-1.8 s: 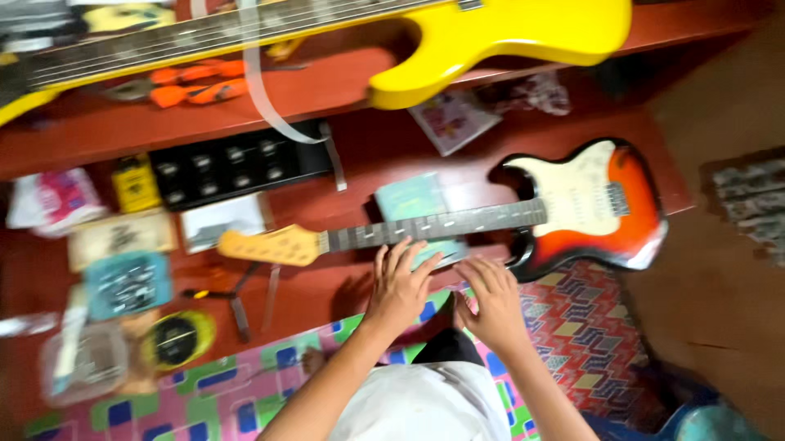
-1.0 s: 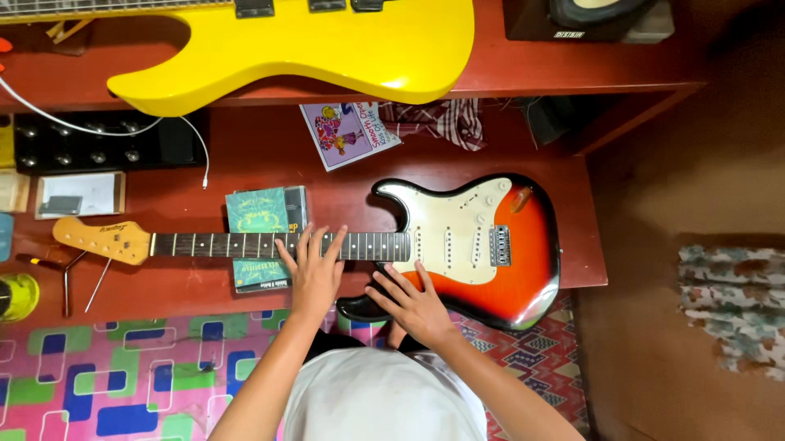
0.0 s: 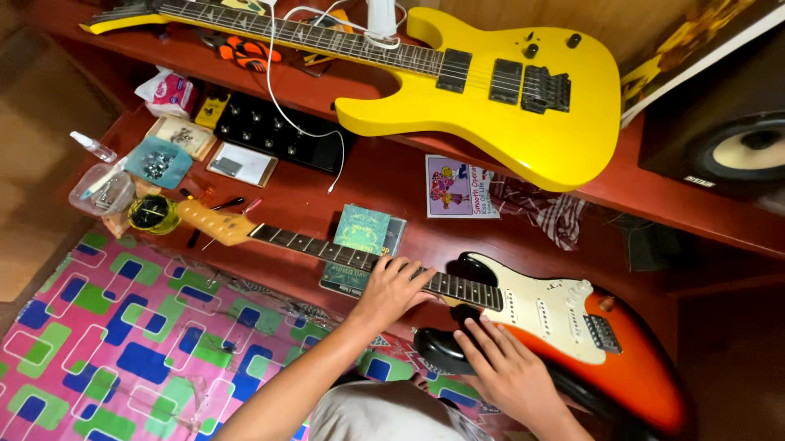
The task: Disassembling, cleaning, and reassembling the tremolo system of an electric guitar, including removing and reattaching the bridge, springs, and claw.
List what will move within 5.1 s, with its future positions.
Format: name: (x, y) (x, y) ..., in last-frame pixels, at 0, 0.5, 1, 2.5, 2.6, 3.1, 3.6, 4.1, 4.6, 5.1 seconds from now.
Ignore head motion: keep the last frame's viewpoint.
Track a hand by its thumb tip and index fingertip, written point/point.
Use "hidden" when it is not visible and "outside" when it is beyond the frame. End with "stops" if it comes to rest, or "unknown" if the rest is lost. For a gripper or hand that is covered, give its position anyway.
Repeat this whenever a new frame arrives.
sunburst electric guitar with black back: (497, 300) (471, 283) (479, 289) (462, 284) stops
left hand: (434, 296)/(432, 270) (433, 290)/(422, 275) (422, 286)/(421, 257) (417, 288)/(419, 259) (417, 289)/(418, 259) (417, 293)/(416, 263) (461, 308)/(462, 272) (494, 337)/(496, 307) (498, 326)/(501, 310) (499, 325)/(513, 307)
right hand: (455, 375)/(459, 333) (477, 306)/(501, 264) (479, 233)/(494, 218) (456, 211)/(467, 223) (455, 211)/(468, 223) (455, 214)/(468, 223) (517, 349)/(549, 333) (509, 342)/(521, 326) (524, 324)/(521, 318) (517, 312)/(522, 317)

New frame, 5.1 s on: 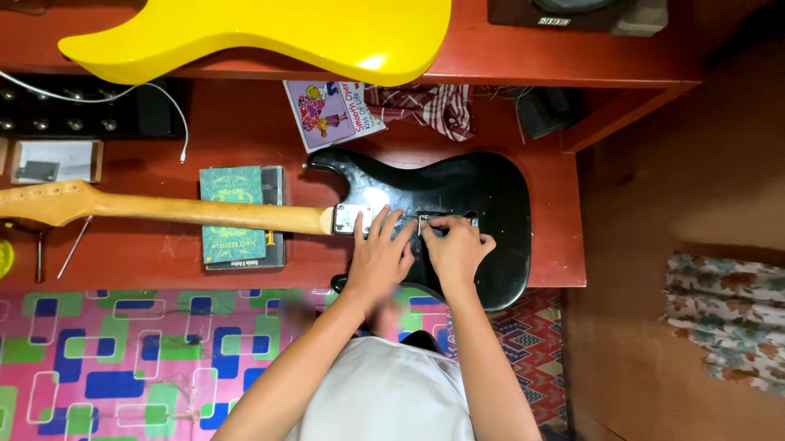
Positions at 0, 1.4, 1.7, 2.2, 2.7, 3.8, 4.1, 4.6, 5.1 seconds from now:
right hand: (424, 225)/(432, 228) (427, 228)/(430, 222) (428, 226)/(433, 225) (438, 228)/(433, 222) (446, 230)/(439, 224) (441, 239)/(429, 229) (440, 236)/(429, 225) (441, 234)/(433, 224) (437, 239)/(431, 233)

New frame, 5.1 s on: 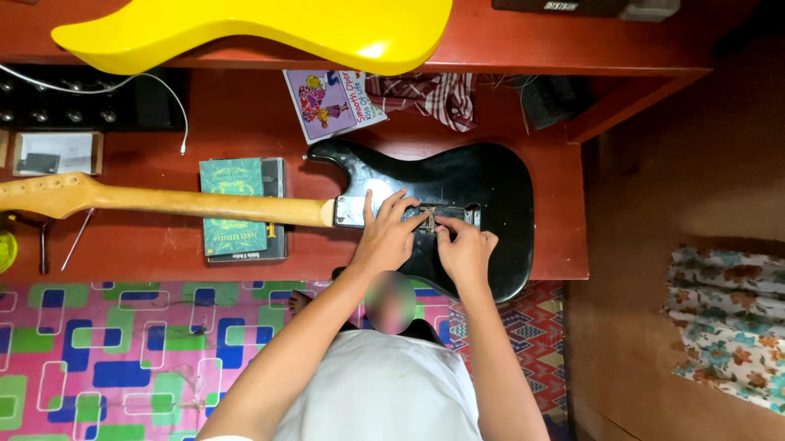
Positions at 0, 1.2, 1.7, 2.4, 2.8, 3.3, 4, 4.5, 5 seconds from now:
grey metal tremolo block: (41, 163) (41, 163) (41, 163) (41, 163) (41, 163) (83, 165) outside (159, 265) (373, 297)
left hand: (408, 231)/(425, 218) (318, 286)/(311, 289) (156, 268)/(159, 258) (165, 285)/(169, 273) (170, 288)/(171, 277) (127, 293)/(143, 286) outside (134, 261)/(139, 257) (363, 283)/(371, 263)
right hand: (441, 230)/(435, 224) (389, 258)/(387, 240) (160, 252)/(150, 227) (148, 275)/(152, 248) outside (86, 169)/(92, 161) outside (186, 270)/(186, 269) (376, 330)/(387, 298)

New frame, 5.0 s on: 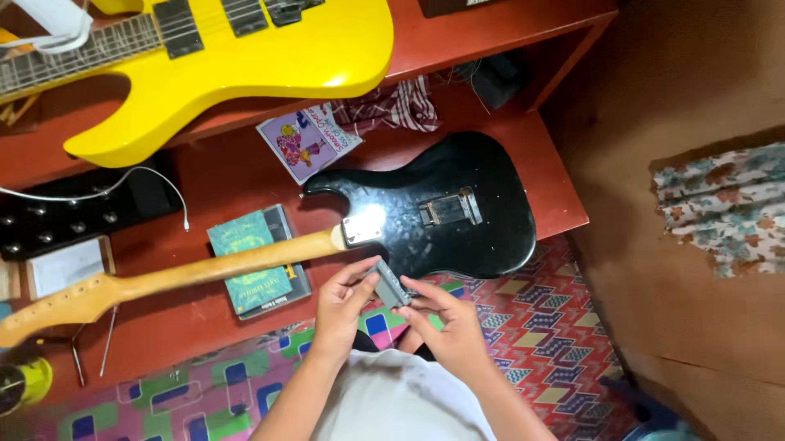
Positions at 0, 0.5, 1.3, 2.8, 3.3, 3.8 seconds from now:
grey metal tremolo block: (390, 285) (420, 267) (508, 195) (545, 184) (516, 193) (538, 178)
left hand: (376, 277)/(378, 258) (403, 278)/(405, 267) (494, 188)/(492, 175) (517, 184)/(521, 181) (504, 196)/(512, 183) (537, 189)/(544, 186)
right hand: (402, 312)/(403, 280) (443, 269)/(454, 243) (535, 209)/(525, 200) (554, 183)/(554, 172) (531, 212)/(523, 155) (541, 207)/(536, 165)

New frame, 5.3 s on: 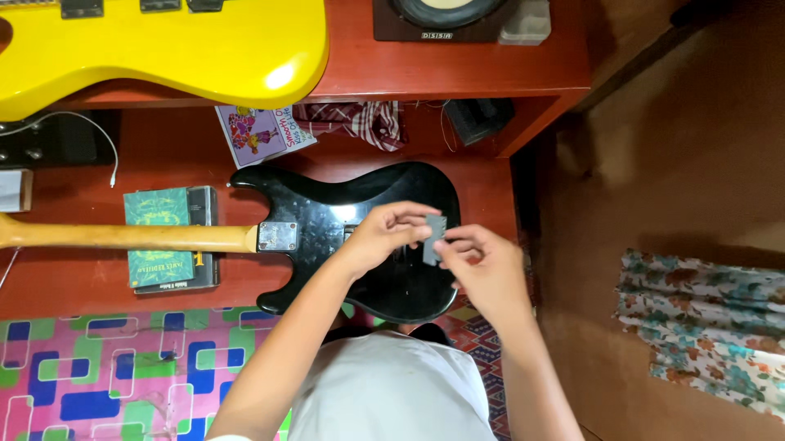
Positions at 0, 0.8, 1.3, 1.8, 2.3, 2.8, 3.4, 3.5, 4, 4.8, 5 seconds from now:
sunburst electric guitar with black back: (282, 236) (282, 236) (282, 236) (282, 236) (282, 236) (287, 236) (278, 258) (280, 255) (288, 257) (292, 243) (289, 240)
grey metal tremolo block: (434, 240) (204, 285) (81, 283) (90, 282) stops
left hand: (431, 232)/(436, 208) (199, 301)/(199, 275) (104, 310)/(87, 289) (108, 293)/(72, 282) (252, 258)/(257, 226) (262, 253)/(255, 225) (248, 278)/(235, 253) (246, 277)/(225, 251) (240, 276)/(223, 250) (247, 266)/(236, 235) (243, 264)/(233, 233)
right hand: (437, 248)/(441, 238) (193, 305)/(207, 291) (70, 296)/(88, 287) (127, 320)/(132, 300) (278, 307)/(265, 288) (262, 312)/(263, 286) (184, 260)/(186, 227) (188, 235)/(190, 200) (221, 187)/(239, 180) (358, 250)/(384, 223) (357, 278)/(379, 260)

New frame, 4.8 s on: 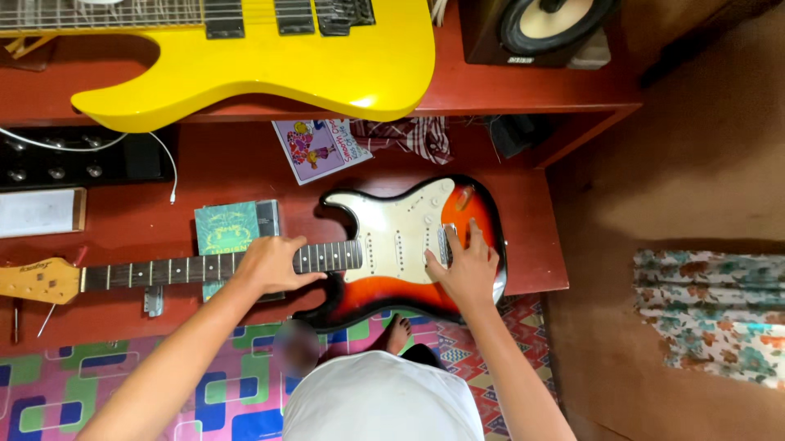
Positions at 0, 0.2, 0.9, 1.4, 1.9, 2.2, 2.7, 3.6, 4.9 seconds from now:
sunburst electric guitar with black back: (359, 255) (356, 252) (359, 254) (364, 266) (361, 249) (352, 243) (354, 242) (333, 244) (330, 244)
left hand: (319, 279)/(302, 250) (317, 276)/(300, 247) (318, 280)/(296, 256) (317, 290)/(295, 266) (316, 272)/(290, 250) (310, 269)/(285, 245) (312, 264)/(282, 244) (282, 251)/(266, 248) (304, 267)/(281, 248)
right hand: (427, 258)/(449, 231) (430, 284)/(449, 267) (425, 227)/(442, 159) (407, 234)/(423, 195) (398, 204)/(415, 169) (423, 212)/(428, 188) (479, 224)/(516, 163) (514, 254)/(522, 214) (416, 311)/(400, 285)

